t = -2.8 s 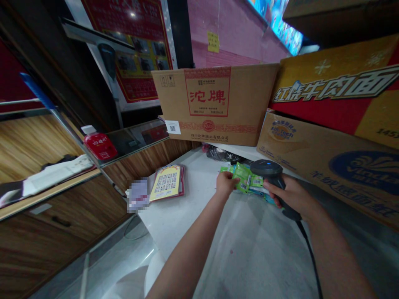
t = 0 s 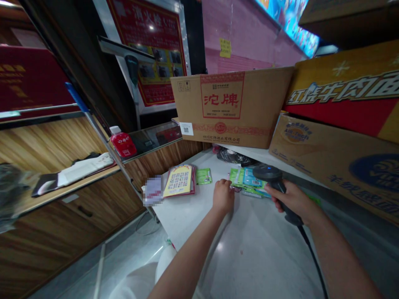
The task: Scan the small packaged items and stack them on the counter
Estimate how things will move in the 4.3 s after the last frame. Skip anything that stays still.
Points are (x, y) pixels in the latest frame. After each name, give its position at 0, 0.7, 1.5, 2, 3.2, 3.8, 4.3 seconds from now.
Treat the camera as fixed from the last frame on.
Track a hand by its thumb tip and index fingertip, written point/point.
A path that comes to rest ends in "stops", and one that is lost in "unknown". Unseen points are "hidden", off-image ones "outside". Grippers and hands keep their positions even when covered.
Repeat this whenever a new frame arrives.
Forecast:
black handheld barcode scanner: (274, 180) (283, 180) (247, 192) (248, 192) (259, 186) (271, 179) (273, 179)
blue snack packet: (251, 177) (254, 174) (204, 179) (206, 180) (204, 191) (209, 195) (209, 195)
left hand: (232, 190)/(233, 184) (251, 179)/(244, 175) (209, 187)/(204, 184) (211, 187)/(208, 185) (214, 203)/(215, 197) (239, 179)/(233, 179) (251, 183)/(240, 177)
right hand: (263, 188)/(270, 190) (272, 184)/(278, 188) (238, 202)/(242, 202) (239, 201)/(242, 201) (248, 195)/(255, 197) (259, 185)/(264, 188) (260, 183)/(265, 189)

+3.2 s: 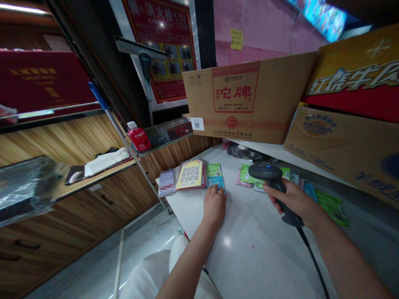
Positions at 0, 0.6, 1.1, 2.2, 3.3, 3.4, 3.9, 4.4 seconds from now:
black handheld barcode scanner: (272, 180) (286, 173) (288, 173) (263, 183) stops
green snack packet: (247, 174) (257, 169) (256, 169) (219, 172) (219, 174) (217, 170) stops
left hand: (224, 196)/(225, 190) (250, 174)/(243, 173) (262, 178)/(251, 172) (219, 179)/(214, 177) (217, 176)/(214, 174) (215, 172)/(212, 169) (222, 180)/(223, 172) (230, 183)/(221, 174)
right hand: (260, 188)/(268, 191) (272, 178)/(277, 183) (274, 177)/(279, 183) (252, 190)/(257, 190) stops

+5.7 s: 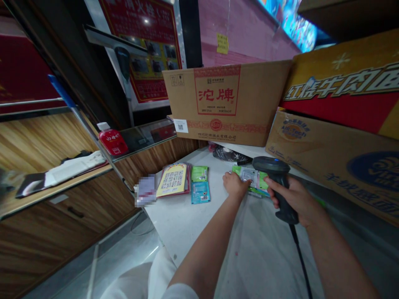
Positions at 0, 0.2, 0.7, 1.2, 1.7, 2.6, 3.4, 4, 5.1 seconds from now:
black handheld barcode scanner: (277, 176) (276, 175) (253, 188) (246, 198) (245, 199) (254, 188) (272, 181) (279, 176) (243, 195)
silver snack packet: (249, 176) (248, 175) (206, 180) (202, 182) (200, 185) (198, 192) (195, 195) (201, 196) (201, 196)
green snack packet: hidden hidden hidden (233, 180) (233, 180) (233, 180) (233, 180) (242, 174) (196, 183)
left hand: (251, 181)/(236, 177) (247, 181)/(240, 179) (206, 183)/(205, 181) (199, 187)/(200, 183) (200, 186)/(200, 182) (208, 206)/(212, 193) (220, 193)/(221, 189) (246, 180)/(231, 176) (196, 191)/(194, 189)
right hand: (262, 179)/(268, 183) (262, 180)/(267, 183) (245, 200)/(251, 197) (243, 215)/(248, 211) (242, 217)/(245, 212) (245, 201)/(249, 199) (258, 188)/(266, 191) (264, 184)/(271, 187) (235, 206)/(240, 206)

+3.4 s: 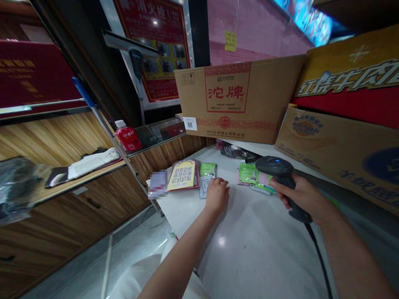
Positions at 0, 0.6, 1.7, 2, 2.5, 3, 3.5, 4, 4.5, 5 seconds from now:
black handheld barcode scanner: (282, 176) (288, 171) (252, 189) (251, 191) (262, 182) (264, 180) (266, 179) (285, 173) stops
green snack packet: (248, 174) (251, 169) (205, 177) (206, 178) (209, 176) (212, 170) (208, 169) stops
green snack packet: hidden hidden (241, 171) (241, 171) (241, 171) (241, 171) (241, 171) (241, 171) (251, 167) (246, 166)
left hand: (228, 188)/(229, 184) (254, 177)/(238, 173) (204, 186)/(203, 183) (205, 185)/(203, 183) (209, 179)/(206, 176) (204, 170)/(208, 168) (225, 179)/(219, 172) (228, 177)/(224, 173) (250, 171)/(239, 166) (242, 170)/(239, 168)
right hand: (267, 183)/(276, 186) (273, 179)/(280, 182) (244, 199)/(249, 200) (243, 200)/(249, 202) (249, 190)/(255, 192) (251, 187)/(256, 190) (253, 186)/(257, 190) (269, 178)/(278, 185) (272, 178)/(283, 183) (271, 177)/(280, 182)

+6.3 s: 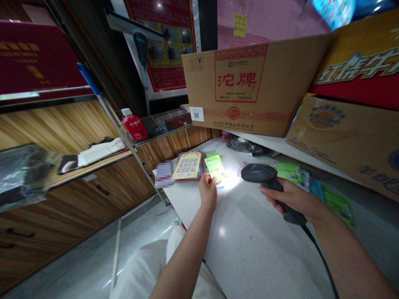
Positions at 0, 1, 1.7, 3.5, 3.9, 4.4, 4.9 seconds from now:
black handheld barcode scanner: (267, 180) (272, 175) (278, 171) (258, 181) (257, 182) (271, 173) (271, 170)
green snack packet: (215, 168) (214, 175) (214, 172) hidden hidden (222, 175) (222, 175)
pink snack packet: (241, 170) (241, 170) (241, 170) (217, 173) (217, 175) (222, 168) (213, 159)
left hand: (216, 178)/(214, 176) (212, 177)/(208, 177) (221, 184)/(224, 179) (215, 182)/(212, 181) (216, 183)/(212, 179) (217, 172)/(213, 175) (209, 160)/(207, 154)
right hand: (257, 188)/(262, 191) (259, 182)/(267, 187) (265, 178)/(269, 179) (247, 186)/(250, 189) (244, 189)/(249, 191) (258, 177)/(260, 180) (259, 175)/(259, 178)

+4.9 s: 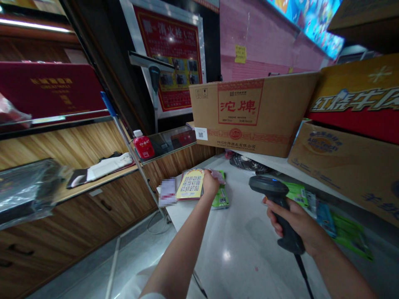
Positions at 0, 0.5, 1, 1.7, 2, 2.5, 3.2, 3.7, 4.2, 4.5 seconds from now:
black handheld barcode scanner: (276, 195) (277, 196) (287, 193) (320, 193) (325, 191) (314, 190) (261, 207) (263, 206) stops
green snack packet: (295, 193) (295, 193) (295, 193) (295, 193) (296, 188) (257, 179) (214, 190) (218, 193) stops
left hand: (214, 179)/(212, 172) (220, 182)/(222, 182) (229, 188)/(224, 185) (286, 193)/(280, 190) (303, 197)/(281, 188) (255, 185)/(246, 186) (214, 198)/(212, 196) (216, 198)/(213, 197) (221, 206)/(211, 192) (218, 207)/(214, 198)
right hand: (264, 201)/(264, 202) (265, 201)/(265, 202) (274, 196)/(276, 201) (301, 195)/(313, 204) (308, 192)/(318, 205) (297, 193)/(304, 200) (252, 216)/(259, 220) (253, 212)/(258, 215) stops

